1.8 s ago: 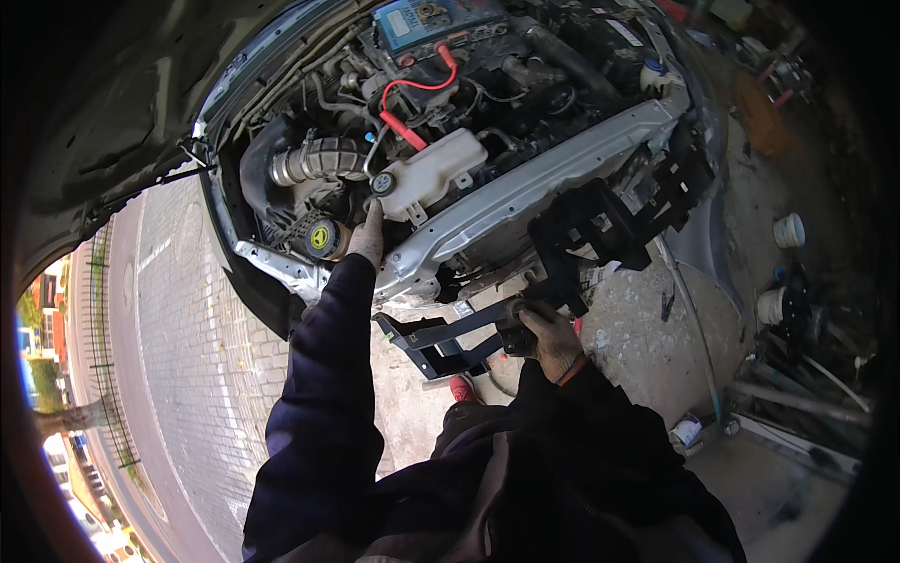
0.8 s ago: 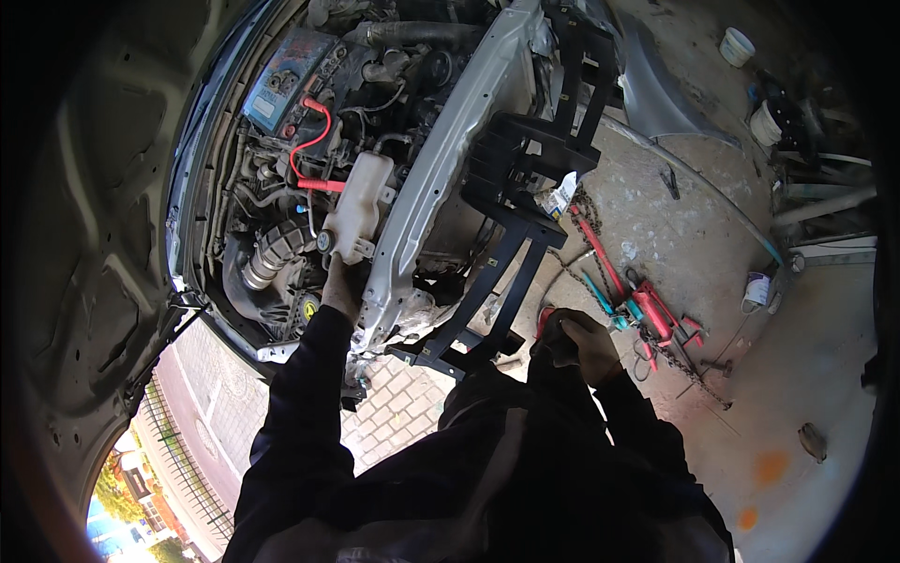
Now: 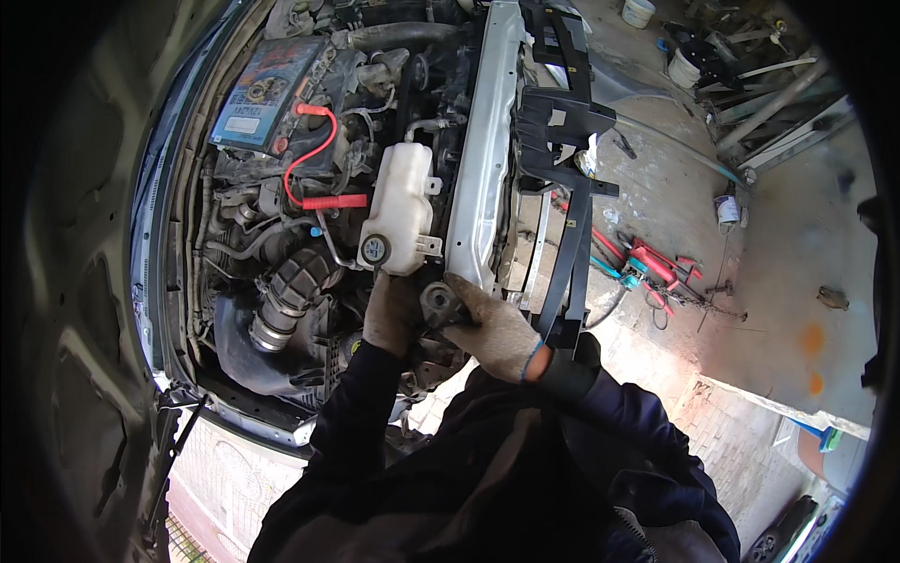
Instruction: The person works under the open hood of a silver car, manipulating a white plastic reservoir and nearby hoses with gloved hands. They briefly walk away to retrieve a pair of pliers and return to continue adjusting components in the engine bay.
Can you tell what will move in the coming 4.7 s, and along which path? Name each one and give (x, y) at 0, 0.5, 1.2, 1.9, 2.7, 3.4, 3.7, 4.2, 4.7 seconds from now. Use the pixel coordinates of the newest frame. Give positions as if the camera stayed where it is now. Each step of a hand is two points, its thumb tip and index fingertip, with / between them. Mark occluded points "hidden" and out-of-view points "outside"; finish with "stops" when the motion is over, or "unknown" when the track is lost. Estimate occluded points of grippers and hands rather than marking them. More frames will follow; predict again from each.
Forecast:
black mounting bracket with rubber bushing: (440, 303) (421, 287) (422, 290) (429, 295) (437, 298) (437, 304) stops
left hand: (403, 276)/(419, 254) (394, 274)/(422, 266) (401, 274)/(426, 274) (413, 276)/(427, 274) (428, 292)/(438, 284) (443, 316)/(442, 292) (443, 321)/(436, 293) (429, 304)/(440, 288) (442, 320)/(458, 296)
right hand: (447, 328)/(448, 270) (427, 307)/(431, 267) (427, 305)/(431, 275) (428, 292)/(434, 278) (486, 304)/(507, 260) (467, 306)/(498, 256) (461, 315)/(495, 260) (453, 321)/(497, 260) (460, 319)/(503, 259)

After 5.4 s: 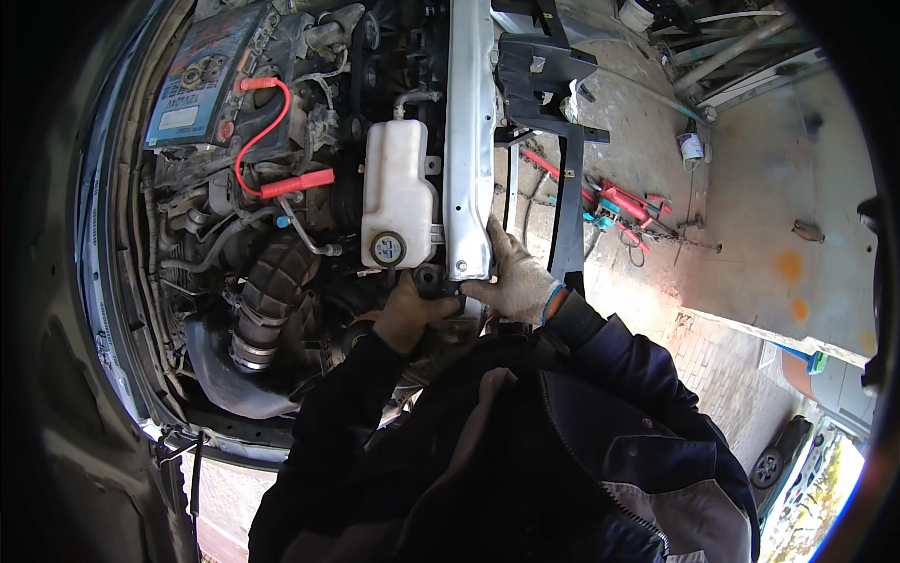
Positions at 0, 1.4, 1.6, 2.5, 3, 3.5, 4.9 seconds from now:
black mounting bracket with rubber bushing: (432, 284) (435, 288) (434, 287) (450, 274) (459, 265) hidden (451, 280)
left hand: (453, 303)/(454, 273) (449, 301)/(445, 270) (451, 294)/(448, 272) (467, 277)/(458, 256) (474, 275)/(462, 250) (485, 278)/(470, 260) (463, 278)/(452, 255)
right hand: (465, 289)/(496, 218) (470, 299)/(501, 223) (469, 297)/(498, 221) (480, 288)/(502, 218) (498, 207)/(493, 191) (121, 177)/(129, 169) (429, 248)/(429, 244)

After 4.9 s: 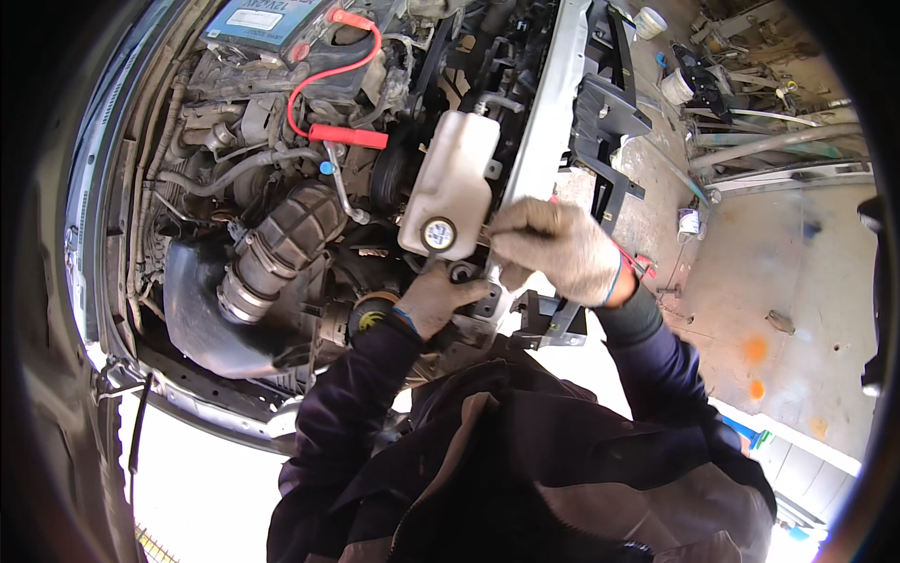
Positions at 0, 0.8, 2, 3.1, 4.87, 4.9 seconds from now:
left hand: (485, 282)/(475, 258) (480, 274)/(481, 273) (482, 277)/(485, 274) (490, 275)/(470, 251) (516, 308)/(527, 289) (513, 304)/(523, 287)
right hand: (494, 241)/(489, 238) (491, 305)/(488, 297) (489, 308)/(491, 298) (492, 298)/(497, 293) (125, 80)/(128, 88) (132, 74)/(132, 83)

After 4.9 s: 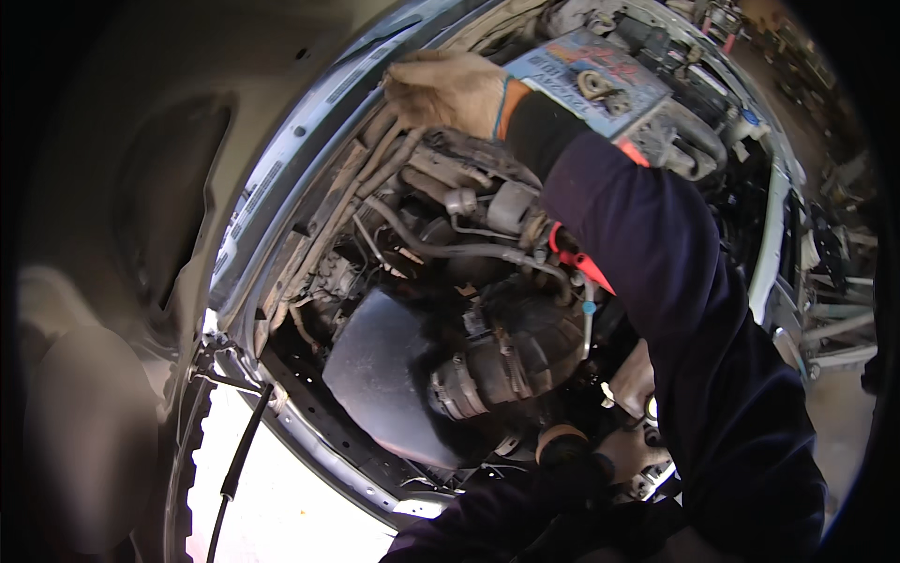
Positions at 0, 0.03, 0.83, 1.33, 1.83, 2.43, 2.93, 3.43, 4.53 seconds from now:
white plastic coolant reservoir: (633, 383) (633, 383) (633, 383) (633, 383) (633, 383) (633, 383) (633, 383) (654, 332) (648, 333)
black mounting bracket with rubber bushing: hidden hidden (663, 455) (655, 452) (648, 444) (649, 443) (650, 447) stops
small metal bolt: hidden hidden (678, 445) (660, 447) (659, 451) (656, 449) (658, 450) hidden hidden
left hand: (655, 465)/(668, 450) (655, 462)/(667, 448) (645, 433)/(643, 421) (633, 428)/(637, 417) (629, 421)/(625, 412) (616, 421)/(617, 420) (626, 419)/(630, 413) (625, 410)/(641, 389) (621, 412)/(638, 391)
right hand: (389, 72)/(384, 84) (407, 74)/(398, 83) (683, 455)/(679, 442) (666, 457)/(665, 447) (664, 458)/(662, 450) (663, 458)/(661, 451) (664, 457)/(665, 452) (665, 458)/(670, 451) (661, 465)/(662, 458)

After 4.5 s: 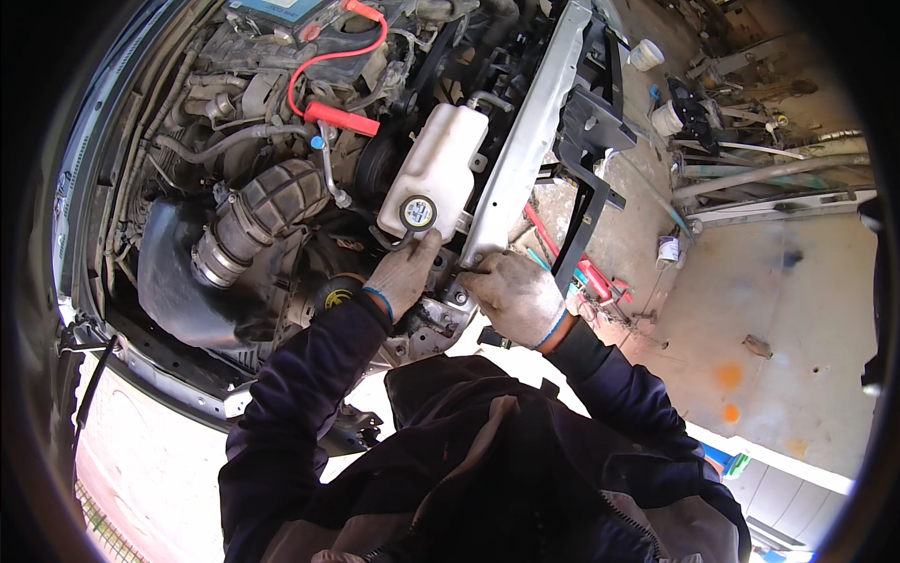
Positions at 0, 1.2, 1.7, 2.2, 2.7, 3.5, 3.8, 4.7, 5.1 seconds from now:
left hand: (423, 255)/(435, 229) (411, 259)/(422, 234) (413, 256)/(422, 233) (396, 264)/(415, 231) (387, 262)/(407, 232) (424, 240)/(415, 244) (415, 248)/(413, 245) (429, 245)/(420, 260) (435, 263)/(435, 258)
right hand: (475, 296)/(473, 288) (460, 294)/(460, 283) (459, 293)/(459, 283) (467, 294)/(465, 266) (469, 301)/(464, 274) (496, 175)/(499, 146) (438, 150)/(436, 128) (443, 136)/(444, 130) (451, 137)/(449, 131)

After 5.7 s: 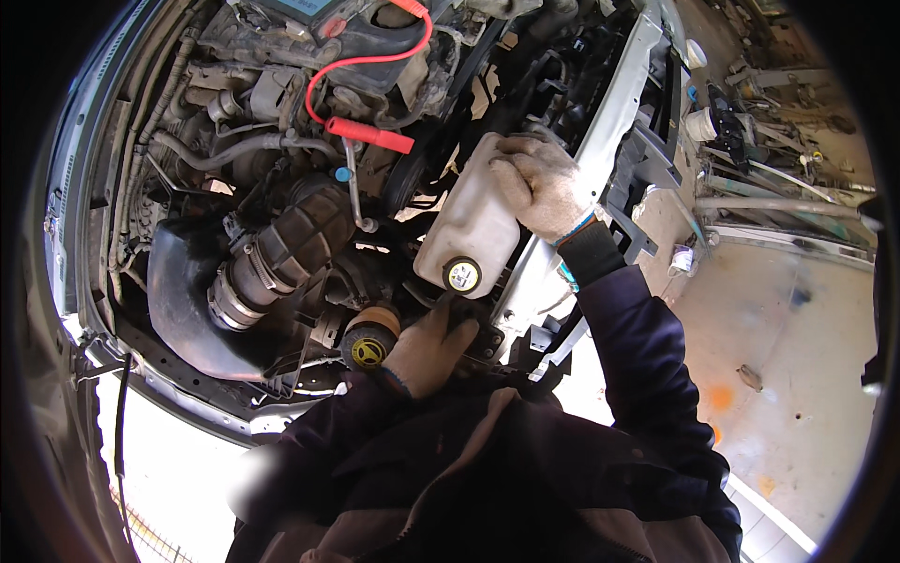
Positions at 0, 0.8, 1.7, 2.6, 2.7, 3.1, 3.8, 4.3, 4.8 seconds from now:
white plastic coolant reservoir: (475, 218) (458, 209) (435, 199) stops
left hand: (473, 335)/(455, 296) (448, 310)/(455, 293) (429, 257)/(428, 259) (441, 320)/(442, 295) (424, 328)/(423, 302) (180, 294)/(184, 273) (130, 60)/(138, 43) (129, 58)/(139, 46) (129, 57)/(145, 39)
right hand: (501, 168)/(503, 163) (515, 157)/(515, 139) (546, 262)/(553, 246) (534, 303)/(536, 286) (533, 281)/(534, 264) (498, 251)/(496, 236) (492, 261)/(491, 246) stops

